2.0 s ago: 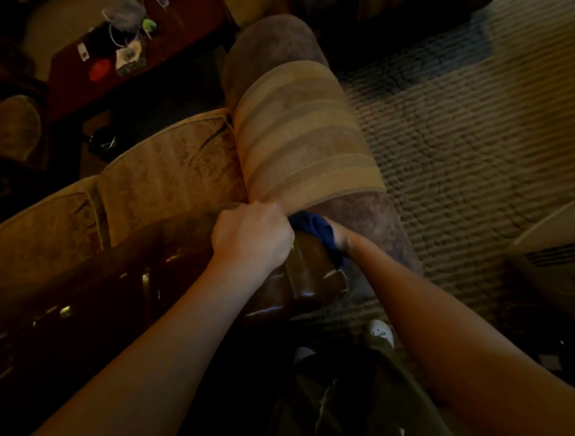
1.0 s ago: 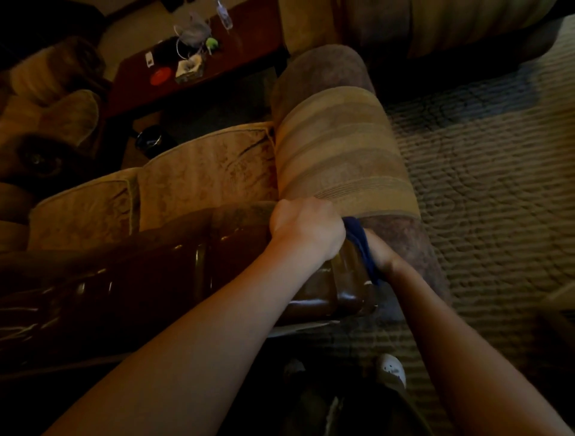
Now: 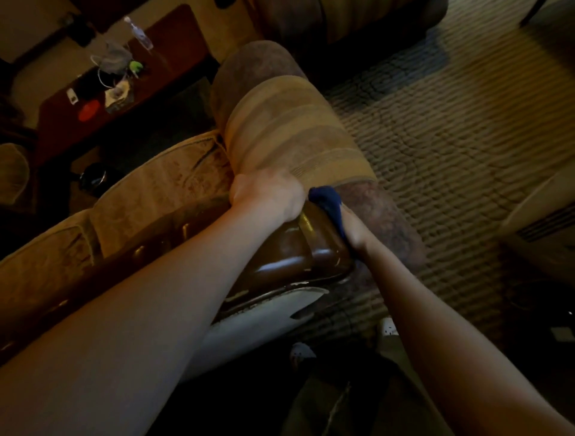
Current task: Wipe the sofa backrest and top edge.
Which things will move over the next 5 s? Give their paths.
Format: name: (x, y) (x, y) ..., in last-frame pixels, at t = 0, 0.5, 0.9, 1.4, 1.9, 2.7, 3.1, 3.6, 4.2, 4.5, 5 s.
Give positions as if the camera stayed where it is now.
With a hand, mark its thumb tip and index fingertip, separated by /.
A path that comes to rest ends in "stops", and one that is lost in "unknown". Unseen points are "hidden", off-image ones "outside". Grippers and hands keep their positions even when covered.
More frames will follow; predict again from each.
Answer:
dark blue cleaning cloth: (329, 205) (329, 208) (332, 211) (366, 248) (366, 269) (357, 273) (318, 295) (293, 308) (310, 301) (284, 312) (282, 304)
left hand: (287, 182)/(281, 192) (288, 185)/(280, 195) (283, 184)/(277, 196) (285, 185)/(278, 191) (282, 185)/(275, 189) (235, 143)/(246, 139) (205, 209)/(199, 193) (204, 212)/(203, 204) (205, 210)/(206, 206) stops
right hand: (326, 208)/(323, 200) (332, 209)/(320, 195) (330, 205)/(328, 206) (360, 260)/(359, 248) (344, 267)/(336, 255) (338, 285)/(331, 272) (311, 311)/(321, 285) (296, 321)/(305, 284) (314, 311)/(320, 286) (262, 313)/(286, 287) (278, 308)/(281, 298)

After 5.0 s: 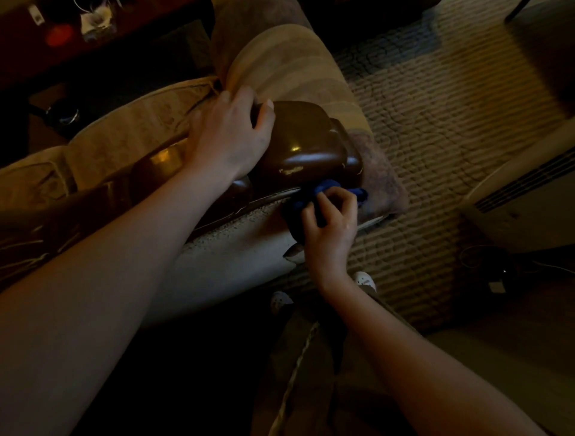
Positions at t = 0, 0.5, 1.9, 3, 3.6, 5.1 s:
dark blue cleaning cloth: (313, 200) (291, 205) (235, 238) (207, 247) (247, 233) (267, 215)
left hand: (268, 97)/(258, 105) (269, 105)/(254, 109) (294, 122)/(291, 100) (293, 129)/(286, 102) stops
right hand: (310, 201)/(311, 196) (272, 214)/(277, 203) (260, 205)/(274, 195) (222, 221)/(220, 217) (246, 240)/(255, 221) (257, 222)/(257, 215)

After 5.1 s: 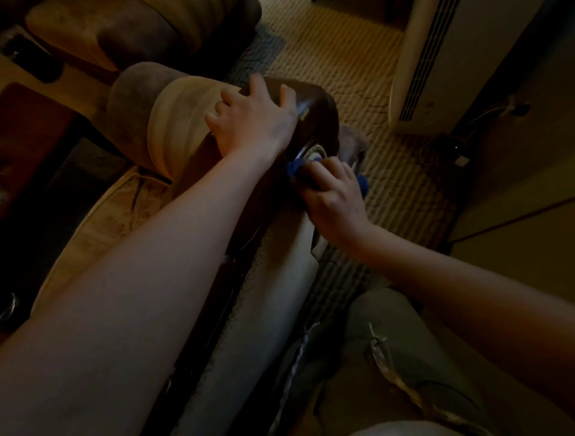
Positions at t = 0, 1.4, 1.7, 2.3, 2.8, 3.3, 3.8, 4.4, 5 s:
dark blue cleaning cloth: (304, 175) (324, 178) (324, 170) (292, 150) (314, 133) (308, 70) (263, 101) (226, 118) (186, 179)
left hand: (282, 86)/(254, 79) (285, 89)/(253, 77) (285, 89)/(253, 75) (244, 72)/(243, 66) (244, 72)/(256, 80) (176, 104)/(188, 89) (137, 155)/(146, 140) (87, 237)/(89, 215) (85, 283)/(101, 266)
right hand: (301, 186)/(294, 185) (332, 137)/(331, 132) (331, 141)/(322, 130) (286, 141)/(286, 125) (319, 96)/(328, 84) (239, 75)/(230, 76) (220, 170)/(198, 176) (160, 174)/(157, 180) (154, 250)/(150, 247)

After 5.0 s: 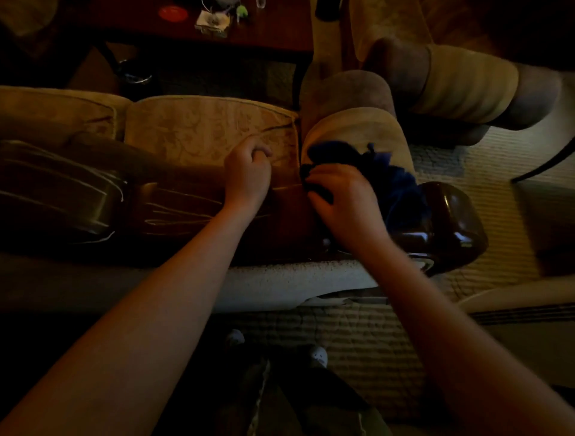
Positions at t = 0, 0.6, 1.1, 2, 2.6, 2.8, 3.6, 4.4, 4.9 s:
dark blue cleaning cloth: (377, 184) (381, 198) (357, 270) (326, 285) (315, 292) (364, 280) (271, 280) (203, 289) (236, 285)
left hand: (254, 150)/(272, 154) (294, 165)/(296, 172) (326, 205)/(319, 190) (310, 192)/(309, 190) (304, 192)/(305, 189) (308, 192)/(308, 191) (268, 196)/(267, 184) (255, 187)/(264, 177) (260, 194)/(269, 186)
right hand: (310, 188)/(307, 182) (318, 209)/(328, 197) (315, 270)/(320, 271) (325, 259)/(326, 276) (348, 260)/(342, 269) (409, 254)/(400, 266) (307, 258)/(296, 264) (231, 259)/(220, 269) (276, 261)/(272, 260)

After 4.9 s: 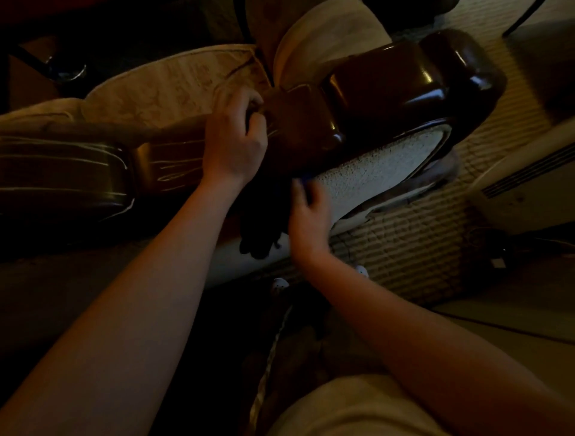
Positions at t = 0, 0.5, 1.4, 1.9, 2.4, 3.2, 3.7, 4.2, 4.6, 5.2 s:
dark blue cleaning cloth: (268, 216) (309, 84) (289, 135) (297, 149) (425, 88) (456, 90) (440, 127) (469, 102) (438, 27) (460, 57)
left hand: (257, 113)/(262, 104) (197, 99)/(205, 82) (190, 102)/(195, 87) (237, 68)/(247, 53) (435, 8)/(426, 30) (402, 12)/(396, 11) (447, 34)/(420, 45) (459, 23)/(430, 38) (441, 73)/(409, 79) (449, 91)/(422, 119)
right hand: (297, 179)/(292, 180) (241, 84)/(248, 90) (218, 131)/(221, 122) (289, 66)/(291, 75) (447, 25)/(436, 48) (429, 23)/(422, 51) (420, 112)/(407, 117) (440, 75)/(417, 83) (464, 50)/(431, 61) (457, 40)/(428, 70)

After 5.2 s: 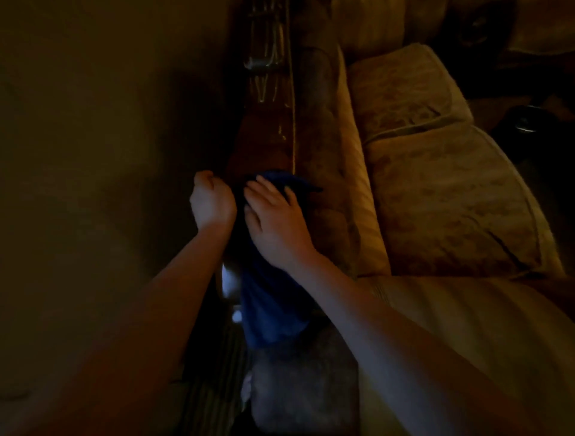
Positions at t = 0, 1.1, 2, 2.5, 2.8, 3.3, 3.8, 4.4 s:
dark blue cleaning cloth: (274, 274) (289, 172) (280, 107) (281, 106) (302, 131) (292, 143) (288, 123) (287, 114)
left hand: (211, 179)/(212, 172) (236, 105)/(236, 113) (230, 110)/(230, 111) (225, 112)/(221, 114) (235, 87)/(235, 93) (267, 87)/(243, 81) stops
right hand: (247, 204)/(243, 189) (258, 115)/(249, 109) (230, 84)/(251, 88) (227, 99)/(240, 102) (273, 108)/(265, 107) (290, 98)/(296, 97) (279, 89)/(273, 84) (280, 60)/(291, 52)

